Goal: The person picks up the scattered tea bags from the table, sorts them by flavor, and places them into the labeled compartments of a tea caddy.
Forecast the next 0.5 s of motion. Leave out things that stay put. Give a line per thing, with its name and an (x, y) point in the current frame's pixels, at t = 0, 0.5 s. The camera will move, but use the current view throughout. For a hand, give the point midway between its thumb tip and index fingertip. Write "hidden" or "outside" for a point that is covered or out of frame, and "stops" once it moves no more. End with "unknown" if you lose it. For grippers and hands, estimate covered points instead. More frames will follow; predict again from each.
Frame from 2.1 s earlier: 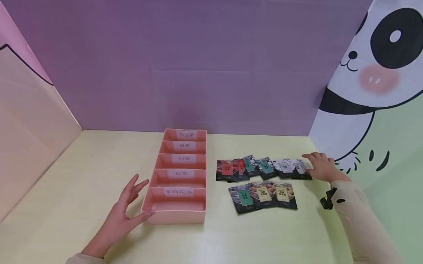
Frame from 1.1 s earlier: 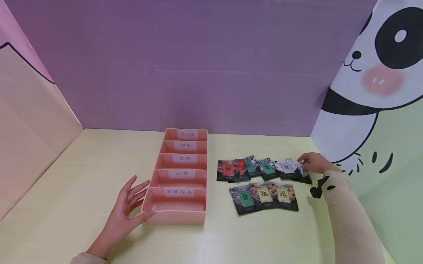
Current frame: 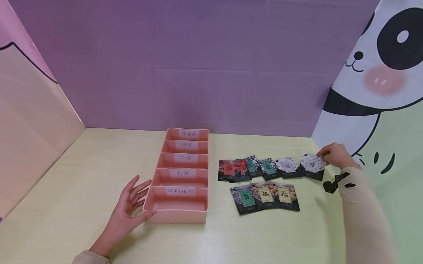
white and black tea bag: (311, 166) (306, 152)
right hand: (312, 157) (308, 143)

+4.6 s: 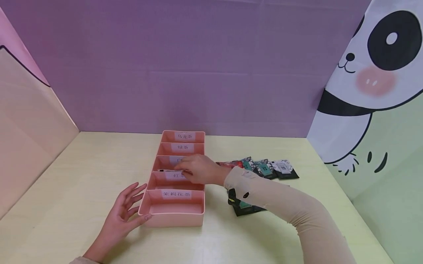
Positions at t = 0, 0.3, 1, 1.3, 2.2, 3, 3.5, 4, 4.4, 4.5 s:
white and black tea bag: (284, 169) (284, 169) (284, 169) (284, 169) (284, 169) (286, 170) (287, 170) (292, 166) (288, 159) (284, 156)
right hand: (173, 172) (175, 173) (205, 158) (226, 153) (270, 160) (276, 165) (282, 162) (288, 155) (284, 149) (281, 147)

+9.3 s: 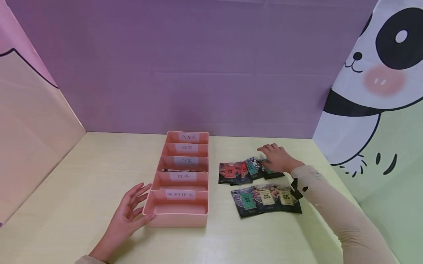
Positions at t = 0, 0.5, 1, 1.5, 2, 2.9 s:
teal and black tea bag: (271, 172) (271, 169) (271, 168) (274, 168) (280, 163) (255, 153)
right hand: (253, 156) (261, 162) (263, 163) (270, 158) (275, 153) (253, 143)

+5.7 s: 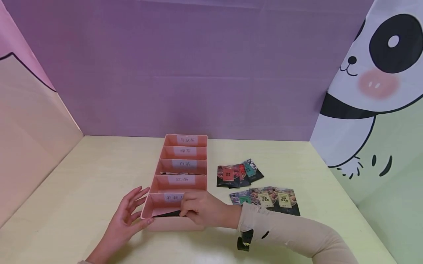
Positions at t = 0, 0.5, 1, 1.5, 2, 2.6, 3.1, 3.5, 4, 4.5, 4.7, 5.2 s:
teal and black tea bag: (251, 170) (251, 170) (251, 170) (251, 170) (251, 170) (251, 170) (251, 171) (253, 171) (256, 167) (258, 163) (258, 162) (251, 158)
right hand: (176, 213) (177, 213) (186, 203) (203, 184) (221, 169) (239, 166) (241, 167) (244, 165) (249, 158) (252, 154) (252, 153) (247, 150)

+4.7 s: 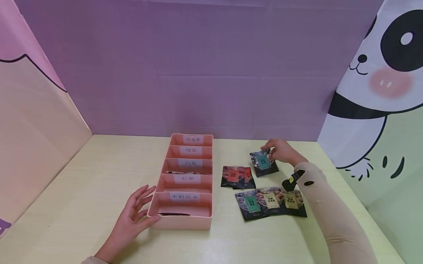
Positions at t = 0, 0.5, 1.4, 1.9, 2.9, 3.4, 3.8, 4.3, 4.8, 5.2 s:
teal and black tea bag: (264, 162) (257, 159) (248, 154) (237, 154) (208, 178) (196, 192) (193, 201) (193, 213) stops
right hand: (258, 153) (253, 150) (244, 146) (235, 146) (208, 168) (198, 185) (196, 197) (196, 211) (196, 216) (196, 215)

